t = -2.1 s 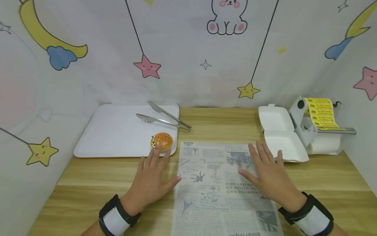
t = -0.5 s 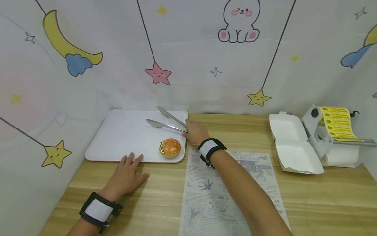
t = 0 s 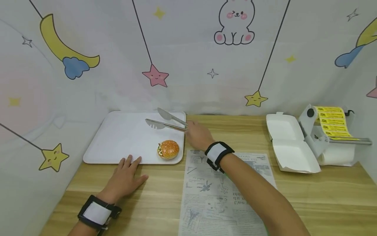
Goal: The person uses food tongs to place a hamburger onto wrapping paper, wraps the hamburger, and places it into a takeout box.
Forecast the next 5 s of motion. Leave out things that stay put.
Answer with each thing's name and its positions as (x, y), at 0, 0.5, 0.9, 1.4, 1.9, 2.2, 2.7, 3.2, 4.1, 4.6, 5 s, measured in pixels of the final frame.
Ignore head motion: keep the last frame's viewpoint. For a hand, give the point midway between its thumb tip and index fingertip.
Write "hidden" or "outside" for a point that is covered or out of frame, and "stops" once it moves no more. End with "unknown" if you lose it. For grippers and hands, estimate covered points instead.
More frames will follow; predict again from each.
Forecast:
metal food tongs: (173, 123) (184, 140) (188, 147) (187, 150) (193, 144) (217, 156) (256, 182) (260, 193) (273, 191) (258, 160) (215, 131)
sesame bun hamburger: (168, 149) (168, 149) (168, 149) (169, 149) (173, 142) (193, 153) (230, 175) (234, 186) stops
right hand: (184, 127) (198, 143) (201, 147) (200, 151) (209, 147) (233, 160) (275, 189) (277, 200) (292, 198) (274, 168) (229, 139)

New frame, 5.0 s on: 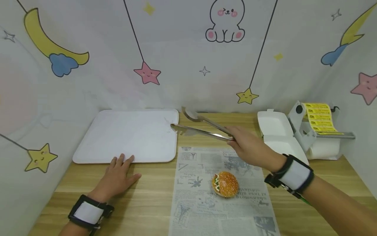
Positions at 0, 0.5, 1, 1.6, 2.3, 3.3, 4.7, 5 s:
metal food tongs: (206, 127) (163, 116) (161, 123) stops
left hand: (135, 165) (134, 165) (135, 165) (135, 165) (135, 165) (175, 165) (222, 149) (225, 151)
right hand: (221, 135) (176, 122) (172, 129) (175, 122) (238, 147) (246, 165) (256, 192) (256, 192)

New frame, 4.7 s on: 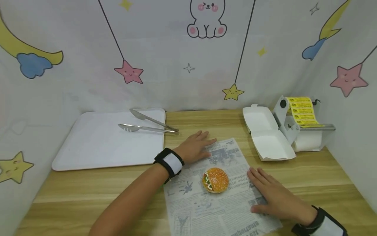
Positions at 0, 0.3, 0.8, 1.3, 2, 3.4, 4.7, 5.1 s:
newsprint-pattern wrapping paper: (216, 188) (215, 188) (216, 191) (214, 196) (215, 202) (215, 198) (215, 194) (217, 194)
left hand: (209, 147) (212, 149) (219, 142) (212, 159) (202, 190) (210, 182) stops
right hand: (244, 188) (243, 188) (243, 188) (250, 188) (251, 188) (215, 220) (222, 211) (231, 209)

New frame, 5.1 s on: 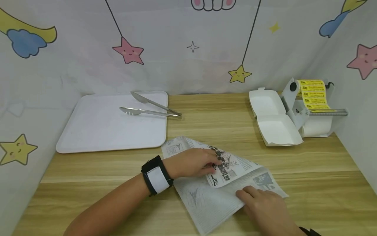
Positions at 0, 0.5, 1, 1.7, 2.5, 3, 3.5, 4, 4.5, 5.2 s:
newsprint-pattern wrapping paper: (219, 180) (224, 170) (225, 167) (223, 164) (224, 164) (225, 164) (226, 161) (225, 161) (226, 162) (222, 163)
left hand: (215, 168) (214, 170) (214, 162) (215, 152) (218, 159) (216, 164) (215, 163) (215, 165) (216, 166) (216, 167)
right hand: (234, 195) (249, 182) (248, 170) (228, 174) (228, 172) (230, 179) (240, 171) (241, 159) (233, 160) (232, 156)

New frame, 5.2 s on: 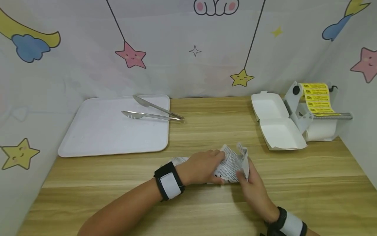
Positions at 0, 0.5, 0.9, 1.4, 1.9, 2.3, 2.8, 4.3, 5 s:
left hand: (219, 171) (215, 165) (219, 166) (217, 165) (213, 166) (212, 165) (208, 161) (207, 156) (219, 164)
right hand: (235, 160) (234, 162) (231, 162) (228, 162) (224, 162) (222, 162) (221, 163) (223, 164) (220, 168)

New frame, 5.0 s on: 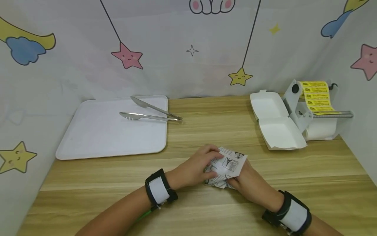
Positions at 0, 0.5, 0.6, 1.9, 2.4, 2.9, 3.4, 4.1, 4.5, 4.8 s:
right hand: (218, 169) (221, 165) (222, 165) (231, 165) (232, 170) (248, 152) (331, 128) (328, 134) (319, 115) (318, 115)

